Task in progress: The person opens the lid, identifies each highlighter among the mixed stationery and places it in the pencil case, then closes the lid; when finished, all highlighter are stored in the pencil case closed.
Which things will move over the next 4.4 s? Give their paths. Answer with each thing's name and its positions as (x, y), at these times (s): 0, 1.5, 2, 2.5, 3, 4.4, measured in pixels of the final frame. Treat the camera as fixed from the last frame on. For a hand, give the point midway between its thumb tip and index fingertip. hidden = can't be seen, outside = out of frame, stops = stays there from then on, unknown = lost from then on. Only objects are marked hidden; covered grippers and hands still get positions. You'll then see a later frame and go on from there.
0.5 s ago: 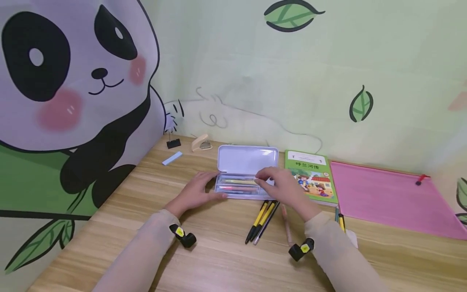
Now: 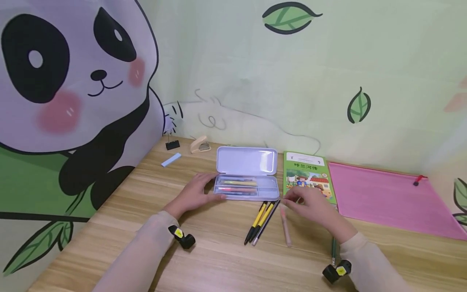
peach-pink highlighter: (285, 225) (292, 200) (281, 195) (240, 188) stops
dark green pencil: (334, 243) (334, 243) (334, 243) (315, 223) (314, 222) (309, 225)
left hand: (221, 181) (221, 181) (221, 181) (221, 181) (220, 181) (217, 170)
right hand: (276, 198) (287, 198) (275, 192) (240, 189) (237, 190) (266, 164)

